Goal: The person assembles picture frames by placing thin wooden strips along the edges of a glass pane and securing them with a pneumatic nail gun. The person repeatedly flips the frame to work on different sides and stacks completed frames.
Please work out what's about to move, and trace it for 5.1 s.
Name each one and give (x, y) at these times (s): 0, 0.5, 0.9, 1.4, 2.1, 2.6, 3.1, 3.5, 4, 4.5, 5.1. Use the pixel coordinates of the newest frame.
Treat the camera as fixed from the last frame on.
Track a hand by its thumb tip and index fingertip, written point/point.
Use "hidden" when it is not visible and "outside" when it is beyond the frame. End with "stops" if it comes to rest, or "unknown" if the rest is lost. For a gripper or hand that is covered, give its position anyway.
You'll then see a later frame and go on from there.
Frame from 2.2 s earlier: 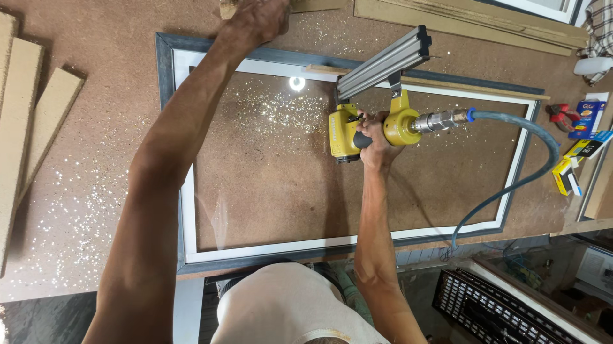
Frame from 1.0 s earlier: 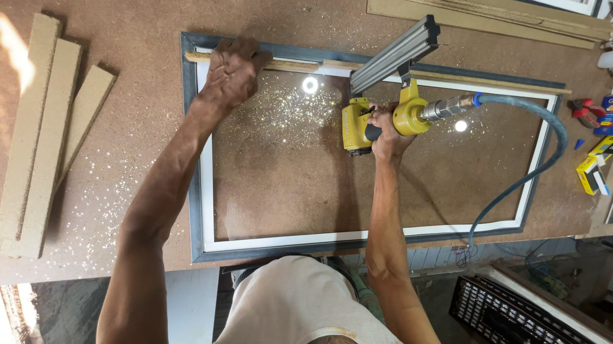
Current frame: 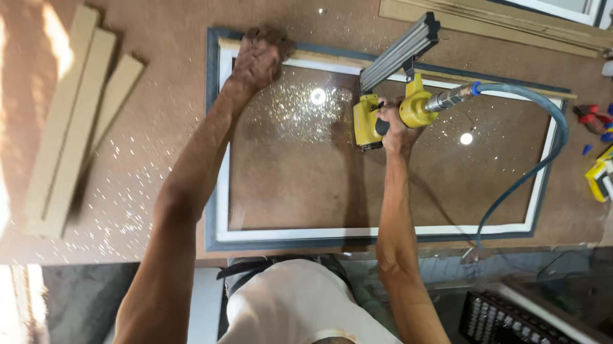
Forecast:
yellow pneumatic nail gun: (395, 100) (374, 116) (360, 106) (356, 106) (354, 110) (311, 97) (310, 103) (344, 138) (495, 242) (547, 223) (550, 192)
gray and white picture frame with glass: (378, 153) (378, 153) (378, 153) (378, 153) (378, 153) (378, 153) (378, 153) (378, 153) (366, 156) (348, 155) (361, 153)
short wooden strip: (283, 53) (288, 60) (295, 68) (299, 67) (297, 69) (287, 62) (288, 65) (302, 64) (264, 52) (244, 57) (268, 66)
left hand: (276, 50)/(289, 51) (278, 65)/(298, 57) (295, 74)/(306, 64) (298, 74)/(307, 62) (300, 75)/(308, 61) (259, 56)/(264, 56) (262, 63)/(271, 54) (254, 56)/(259, 54) (348, 81)/(350, 60) (434, 65)/(400, 75) (454, 62)/(441, 62)
right hand: (389, 110)/(400, 100) (368, 121)/(377, 116) (356, 113)/(363, 108) (354, 117)/(361, 113) (351, 123)/(359, 114) (307, 112)/(313, 103) (307, 117)/(317, 104) (346, 156)/(358, 142) (494, 254)/(498, 255) (541, 237)/(545, 238) (549, 210)/(552, 208)

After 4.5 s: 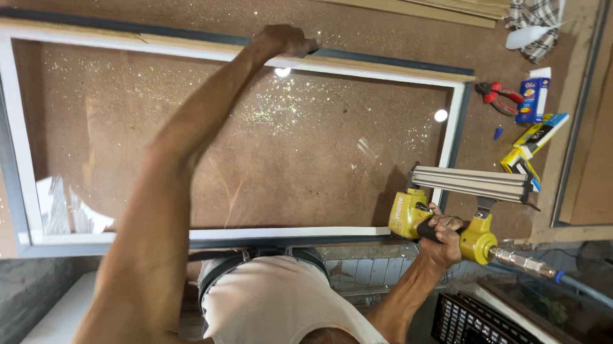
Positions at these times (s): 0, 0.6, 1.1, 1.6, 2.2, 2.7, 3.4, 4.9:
yellow pneumatic nail gun: (450, 215) (449, 180) (375, 124) (296, 121) (344, 142) (330, 130) (266, 107) (93, 23)
gray and white picture frame with glass: (239, 143) (241, 139) (252, 126) stops
short wooden strip: (72, 32) (75, 36) (100, 16) stops
medium wooden strip: hidden hidden outside outside (13, 120) (58, 117) (71, 114) (64, 126)
left hand: (320, 43)/(292, 56) (318, 35)/(312, 37) outside outside (24, 121)/(20, 108) (73, 123)/(58, 106) (86, 124)/(74, 102) (81, 131)/(71, 112)
right hand: (444, 231)/(448, 232) (449, 200)/(451, 198) (387, 134)/(388, 136) (315, 133)/(309, 128) (355, 153)/(351, 147) (342, 147)/(340, 141) (281, 124)/(272, 112) (110, 38)/(102, 32)

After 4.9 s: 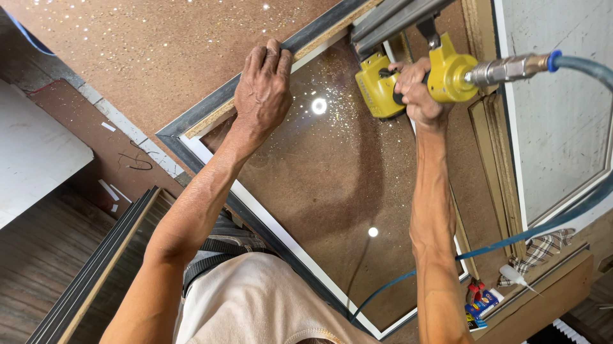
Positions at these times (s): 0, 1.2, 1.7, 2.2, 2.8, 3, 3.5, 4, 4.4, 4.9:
yellow pneumatic nail gun: (412, 69) (350, 117) (282, 142) (286, 139) (380, 235) (408, 292) outside outside stops
gray and white picture frame with glass: (340, 167) (340, 167) (340, 167) (340, 167) (346, 181) (352, 182) (345, 177) (367, 179) (400, 203) (437, 204)
short wooden strip: (402, 50) (402, 50) (402, 50) (402, 50) (409, 74) (411, 72) (404, 71) (418, 99) (394, 185) (375, 254)
medium wooden strip: (283, 67) (293, 60) (306, 44) (307, 47) (279, 36) (268, 23) (291, 87) (349, 26) (241, 119) (368, 285)
left hand: (273, 68)/(284, 49) (266, 79)/(271, 58) (226, 105)/(224, 89) (231, 109)/(223, 90) (203, 104)/(204, 96) (228, 100)/(225, 83) (418, 149)/(432, 132) (444, 152)/(422, 132) (490, 124)/(501, 115) outside
right hand: (409, 88)/(412, 83) (349, 143)/(352, 135) (294, 163)/(297, 156) (296, 159)/(299, 156) (372, 241)/(380, 237) (397, 293)/(403, 290) outside (297, 280)/(294, 271) (361, 313)/(359, 306) unknown

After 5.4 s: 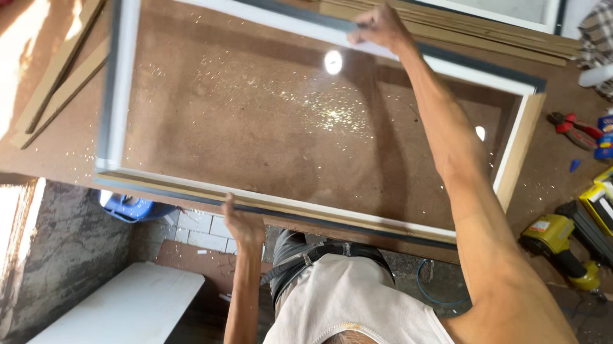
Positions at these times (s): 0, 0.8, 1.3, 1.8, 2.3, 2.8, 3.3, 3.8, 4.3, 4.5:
yellow pneumatic nail gun: (565, 244) (565, 244) (565, 244) (565, 244) (557, 263) (559, 265) (567, 252) (549, 229) (552, 224) (554, 224)
gray and white picture frame with glass: (311, 119) (333, 140) (315, 156) (323, 151) (327, 158) stops
short wooden strip: (402, 232) (422, 240) (444, 256) (431, 248) (439, 260) stops
medium wooden strip: (517, 158) (506, 174) (519, 186) (522, 198) (510, 189) stops
long wooden strip: (450, 36) (450, 36) (450, 36) (450, 36) (453, 28) (444, 39) (428, 49) (430, 50) (411, 77) (411, 79)
left hand: (227, 198)/(238, 193) (234, 41)/(209, 13) (234, 37)/(180, 20) (218, 53)/(204, 50) (409, 49)/(403, 32) (388, 51)/(395, 40) (393, 61)/(390, 58) (402, 63)/(404, 61) (379, 90)/(376, 89) (379, 88)/(378, 88)
right hand: (334, 48)/(337, 35) (535, 254)/(533, 255) (413, 109)/(438, 100) (490, 113)/(503, 113) (563, 272)/(558, 272) (572, 269)/(582, 271) (584, 261)/(593, 259) (540, 235)/(553, 239) (545, 233)/(558, 230) (547, 232)/(558, 230)

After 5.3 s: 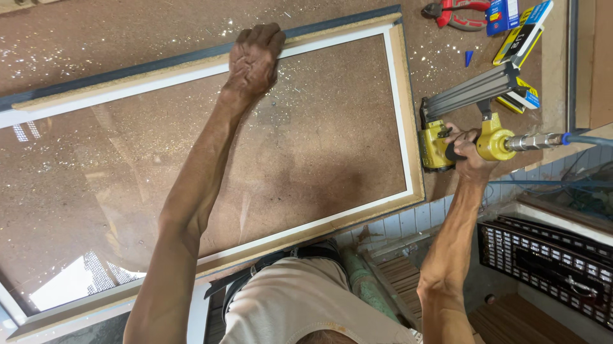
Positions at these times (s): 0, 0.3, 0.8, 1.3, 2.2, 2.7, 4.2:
yellow pneumatic nail gun: (467, 129) (486, 116) (403, 72) (398, 68) (326, 81) (327, 83) (223, 114)
long wooden strip: (211, 63) (209, 66) (207, 70) (213, 74) (186, 77) (191, 77) (214, 59)
left hand: (270, 41)/(277, 46) (273, 45)/(279, 43) (277, 47)/(288, 42) (283, 52)/(292, 45) (258, 54)/(269, 47) (264, 57)/(273, 52) (179, 65)/(186, 57)
right hand: (463, 143)/(469, 139) (482, 137)/(497, 125) (402, 84)/(411, 80) (404, 80)/(410, 78) (335, 99)/(340, 91) (338, 101)/(344, 95) (250, 119)/(254, 107)

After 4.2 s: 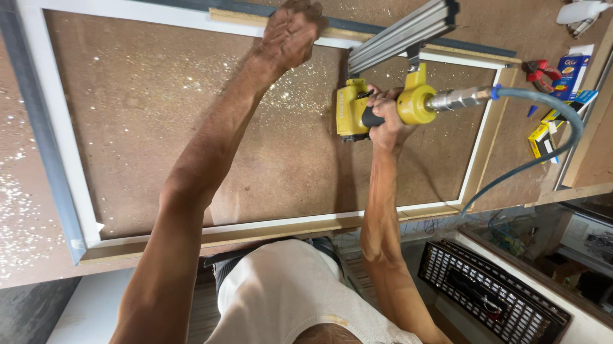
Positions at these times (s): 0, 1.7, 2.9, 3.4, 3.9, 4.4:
yellow pneumatic nail gun: (386, 94) (316, 81) (313, 78) (307, 72) (308, 68) (263, 79)
long wooden strip: (374, 38) (392, 40) stops
short wooden strip: hidden hidden (160, 6) (158, 1) outside (186, 9)
right hand: (381, 103)/(393, 95) (312, 93)/(321, 84) (310, 90)/(316, 84) (303, 84)/(311, 73) (306, 78)/(316, 66) (260, 89)/(266, 87)

